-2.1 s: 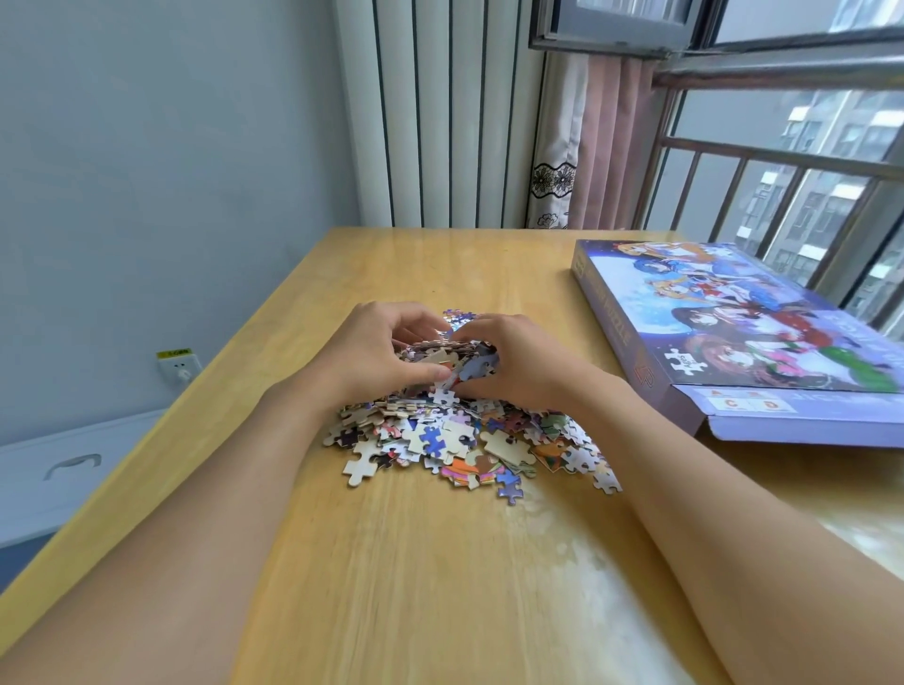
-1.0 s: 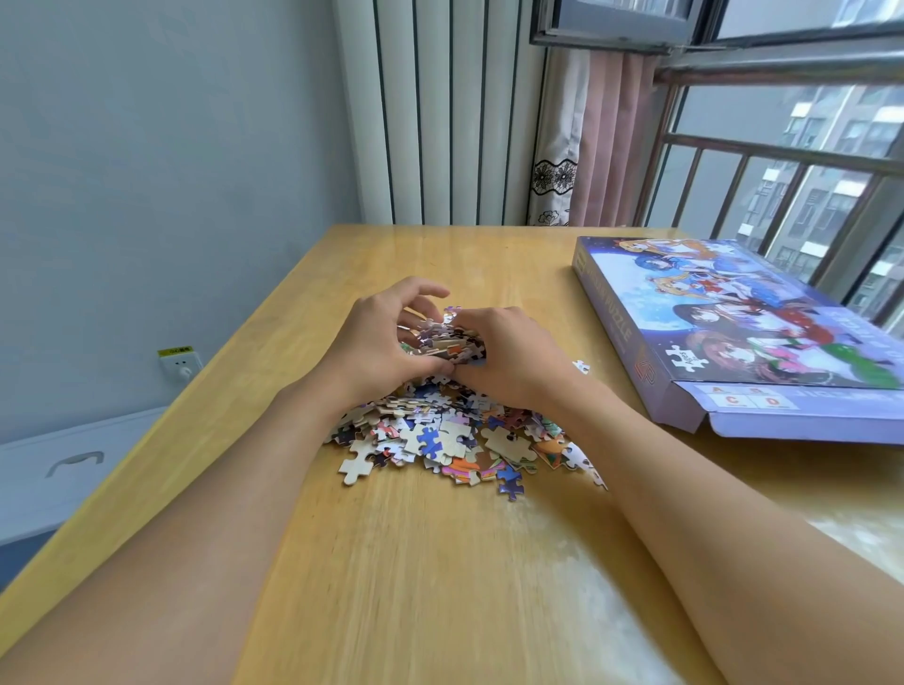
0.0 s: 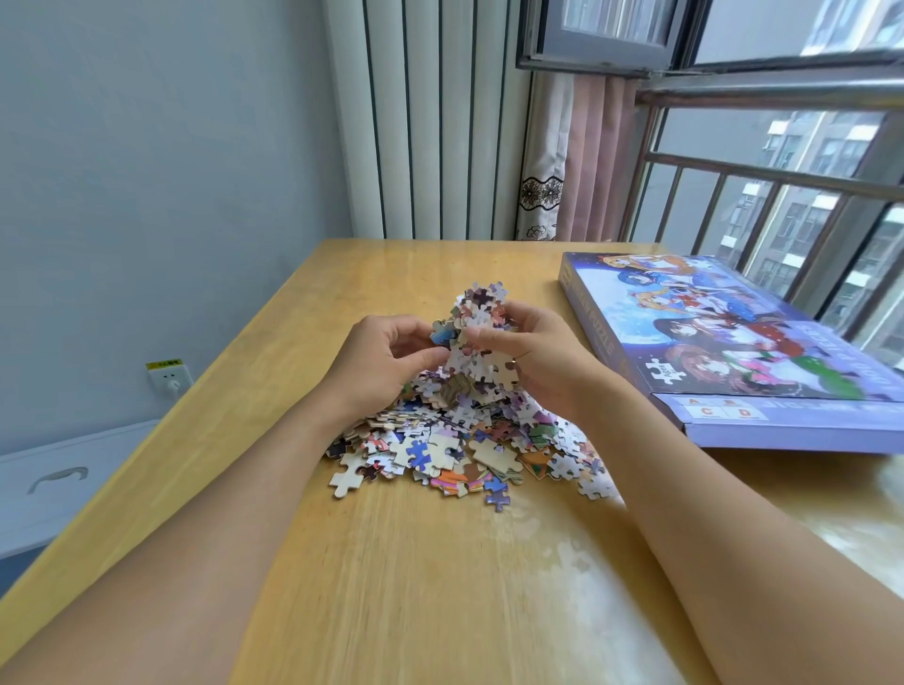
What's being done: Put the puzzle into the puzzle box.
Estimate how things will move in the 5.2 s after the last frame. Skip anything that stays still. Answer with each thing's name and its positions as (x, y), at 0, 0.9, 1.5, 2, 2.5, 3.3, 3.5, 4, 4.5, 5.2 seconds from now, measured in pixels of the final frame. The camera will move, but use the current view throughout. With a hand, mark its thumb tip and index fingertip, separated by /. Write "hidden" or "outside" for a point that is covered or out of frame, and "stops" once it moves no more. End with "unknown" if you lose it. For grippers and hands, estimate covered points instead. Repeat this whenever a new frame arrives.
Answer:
purple illustrated puzzle box: (716, 343) (716, 343) (716, 343) (708, 306) (718, 296) (747, 276) (744, 269) (768, 233) (780, 184) (718, 317)
handful of puzzle pieces: (477, 328) (516, 318) (648, 270) (735, 261) (766, 357) (735, 303) (729, 302) hidden hidden hidden
left hand: (446, 358)/(451, 342) (454, 340)/(450, 334) (655, 448)/(638, 364) (664, 316)/(660, 310) (688, 244)/(675, 265) (716, 219)/(692, 264) (714, 204)/(687, 246) (729, 144)/(727, 180) (720, 102)/(726, 151) (653, 368)/(656, 375)
right hand: (467, 337)/(467, 324) (500, 329)/(509, 315) (639, 266)/(629, 268) (726, 260)/(706, 257) (770, 346)/(758, 350) (771, 289)/(746, 274) (777, 301)/(788, 282) (768, 290)/(759, 278) (816, 212)/(799, 222) (661, 386)/(649, 388)

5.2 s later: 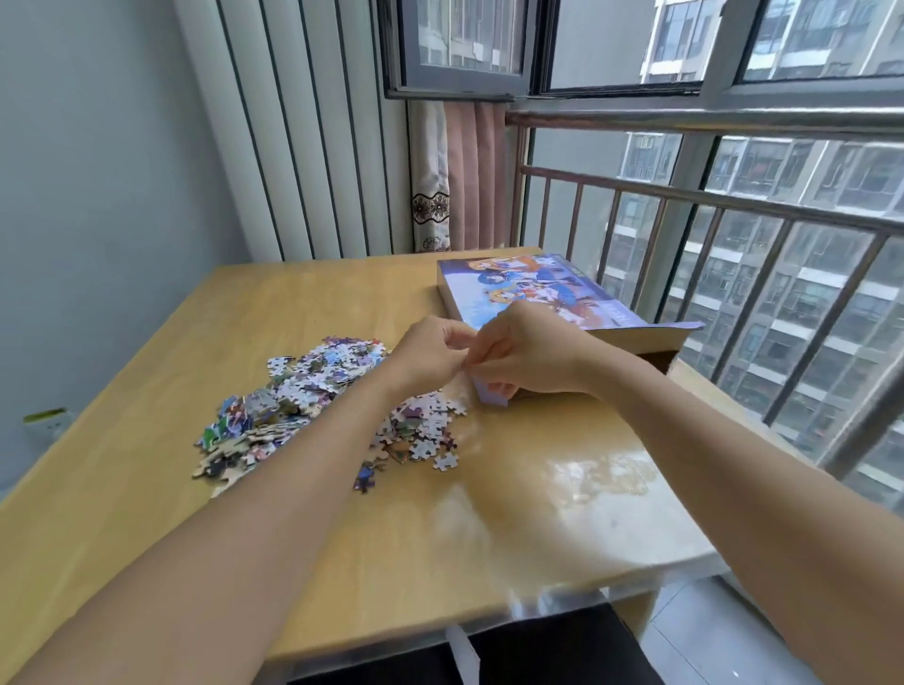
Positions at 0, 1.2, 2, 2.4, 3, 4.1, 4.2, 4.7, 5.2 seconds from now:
handful of puzzle pieces: hidden hidden hidden (354, 387) (345, 383) (379, 393) (376, 393) (376, 399) (370, 387)
left hand: (487, 359)/(490, 364) (304, 339)/(310, 330) (299, 366)/(316, 342) (304, 371)/(329, 348) (315, 399)/(338, 361) (347, 399)/(344, 384) (347, 400)/(344, 386) (346, 395)/(342, 383) (342, 384)/(341, 378)
right hand: (482, 373)/(474, 375) (346, 441)/(354, 351) (356, 426)/(355, 339) (337, 416)/(344, 354) (346, 412)/(353, 368) (356, 431)/(401, 380) (343, 423)/(397, 391) (335, 391)/(379, 382) (333, 373)/(363, 364)

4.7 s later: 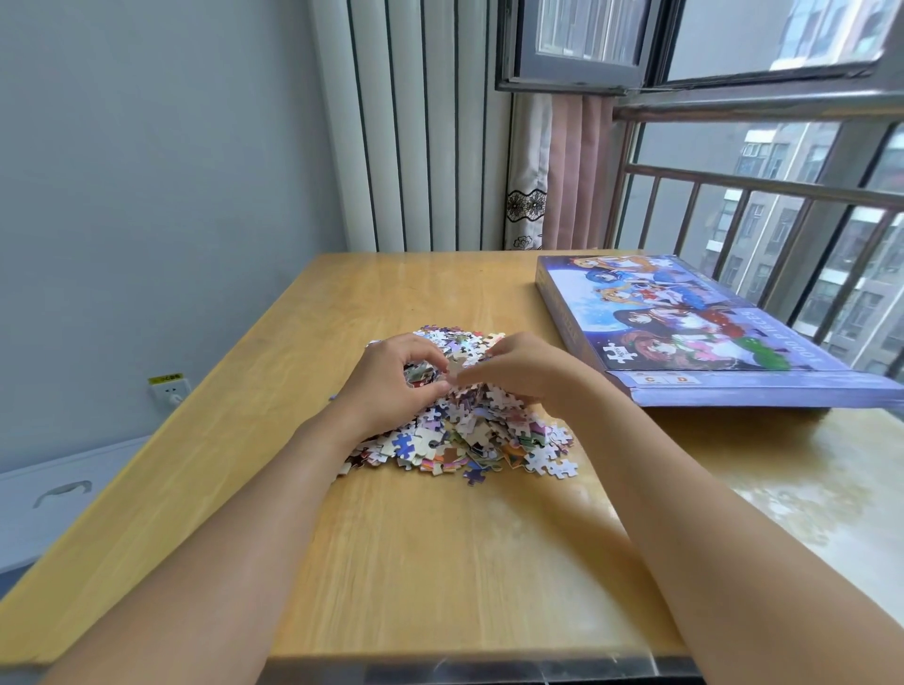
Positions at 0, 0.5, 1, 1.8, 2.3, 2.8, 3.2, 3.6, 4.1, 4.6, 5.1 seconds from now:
purple illustrated puzzle box: (679, 326) (679, 326) (679, 326) (679, 326) (679, 326) (679, 326) (679, 326) (667, 321) (693, 294) (716, 270) (721, 249)
handful of puzzle pieces: (483, 391) (476, 378) (461, 378) (485, 375) (500, 372) (559, 330) (606, 320) (656, 315) (708, 332) (701, 294) (672, 287)
left hand: (452, 383)/(449, 371) (450, 371)/(449, 366) (445, 365)/(428, 341) (419, 319)/(419, 330) (433, 328)/(431, 338) (473, 355)/(470, 330) (594, 392)/(587, 367) (617, 337)/(627, 331) (630, 251)/(622, 267) (652, 221)/(644, 241) (647, 197)/(651, 213)
right hand: (445, 378)/(484, 374) (442, 359)/(467, 354) (422, 369)/(445, 381) (469, 350)/(478, 363) (466, 355)/(489, 365) (552, 323)/(555, 330) (601, 311)/(591, 323) (657, 297)/(642, 306) (702, 326)/(689, 334) (707, 290)/(690, 292) (713, 286)/(706, 273)

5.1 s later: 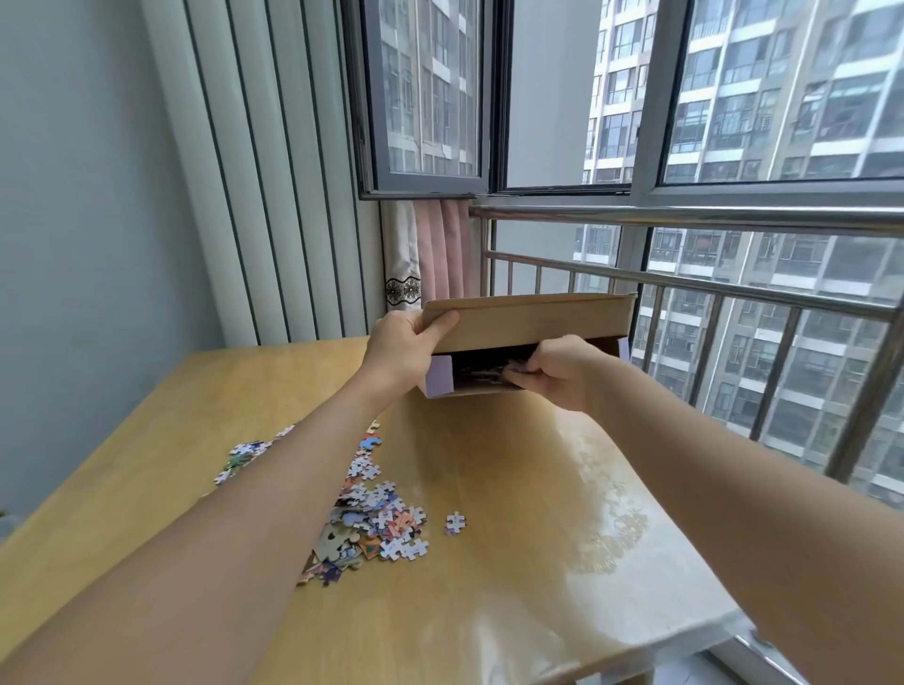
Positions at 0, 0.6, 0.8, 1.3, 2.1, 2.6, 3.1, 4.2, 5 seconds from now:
purple illustrated puzzle box: (521, 340) (516, 319) (509, 302) (504, 308) (495, 396) (506, 395) stops
left hand: (454, 310)/(460, 321) (440, 282)/(443, 290) (428, 261)/(432, 282) (421, 285)/(429, 316) (418, 440)/(418, 447) (307, 452)/(303, 449) (316, 549)/(314, 531) (309, 542)/(302, 534) (314, 541)/(307, 535)
right hand: (519, 370)/(520, 357) (517, 376)/(505, 354) (519, 335)/(512, 338) (510, 347)/(507, 354) (457, 537)/(447, 516) (350, 517)/(335, 474) (449, 530)/(433, 518) (456, 537)/(425, 529) (451, 543)/(421, 530)

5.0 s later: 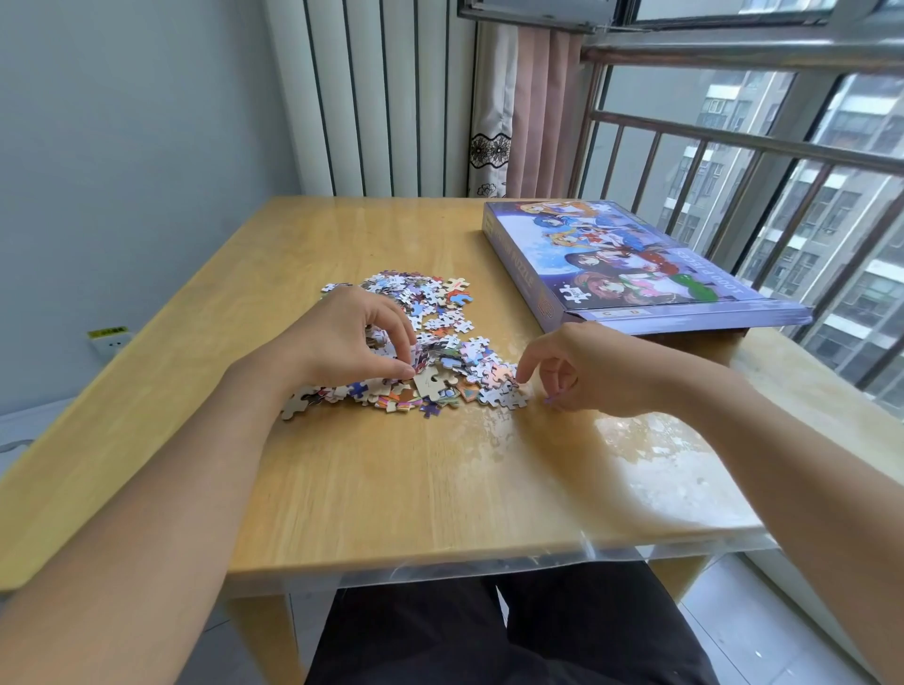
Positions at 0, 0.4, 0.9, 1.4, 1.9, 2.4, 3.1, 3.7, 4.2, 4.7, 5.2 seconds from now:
purple illustrated puzzle box: (617, 270) (617, 270) (617, 270) (617, 270) (617, 270) (617, 270) (617, 270) (617, 270) (625, 249) (636, 236) (637, 225)
handful of puzzle pieces: hidden hidden (383, 349) (360, 335) (359, 333) (380, 315) (471, 290) (616, 288) (650, 296) (650, 269) (644, 243)
left hand: (415, 375)/(411, 367) (394, 318)/(387, 290) (334, 294)/(324, 332) (334, 292)/(357, 301) (329, 298)/(351, 299) (313, 284)/(337, 294) (339, 267)/(343, 272) (577, 353)/(585, 320) (591, 220)/(581, 222) (597, 192)/(589, 193) (598, 180)/(591, 180)
right hand: (552, 400)/(521, 384) (435, 349)/(433, 293) (397, 394)/(421, 320) (368, 416)/(347, 289) (366, 361)/(365, 297) (399, 326)/(372, 290) (448, 295)/(448, 300) (591, 290)/(577, 290) (627, 299)/(609, 301) (627, 255)/(619, 259) (636, 226)/(628, 229)

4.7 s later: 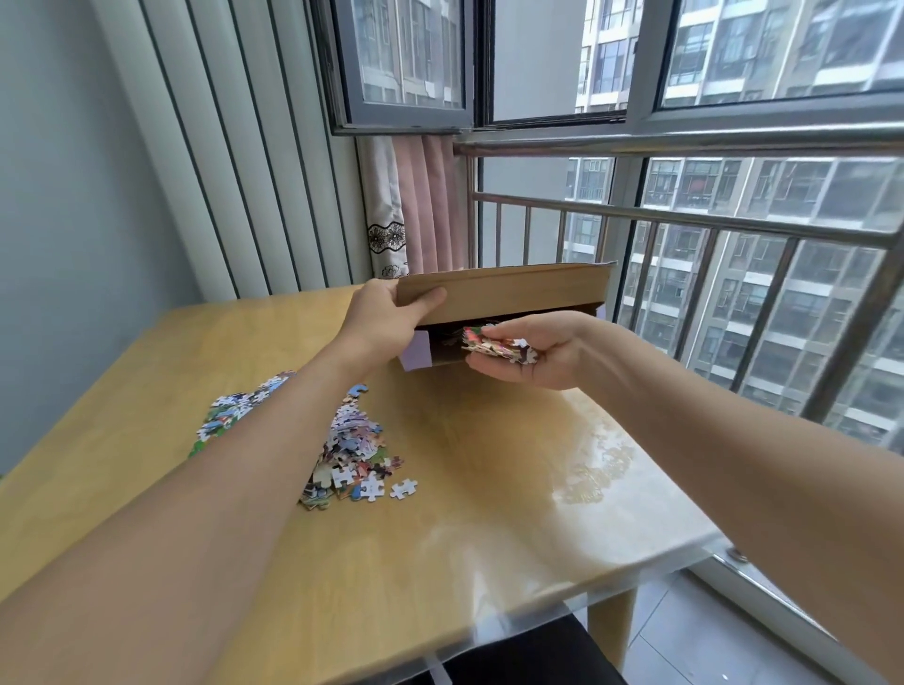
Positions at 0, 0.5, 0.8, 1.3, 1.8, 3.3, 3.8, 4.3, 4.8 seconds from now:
purple illustrated puzzle box: (499, 311) (497, 302) (507, 294) (493, 268) (473, 208) (464, 341) stops
handful of puzzle pieces: (499, 346) (491, 324) (478, 315) (457, 302) hidden hidden hidden hidden hidden
left hand: (443, 288)/(440, 287) (441, 278)/(439, 277) (449, 266)/(449, 269) (426, 234)/(425, 236) (369, 149)/(381, 181) (261, 401)/(236, 397) (237, 408)/(249, 400) (263, 441)/(256, 404) (270, 455)/(271, 443)
right hand: (476, 338)/(473, 341) (482, 311)/(476, 315) (484, 281)/(480, 270) (486, 299)/(486, 298) (501, 208)/(496, 206) (266, 481)/(344, 401) (275, 511)/(283, 407) (284, 476)/(280, 425) (277, 487)/(263, 429)

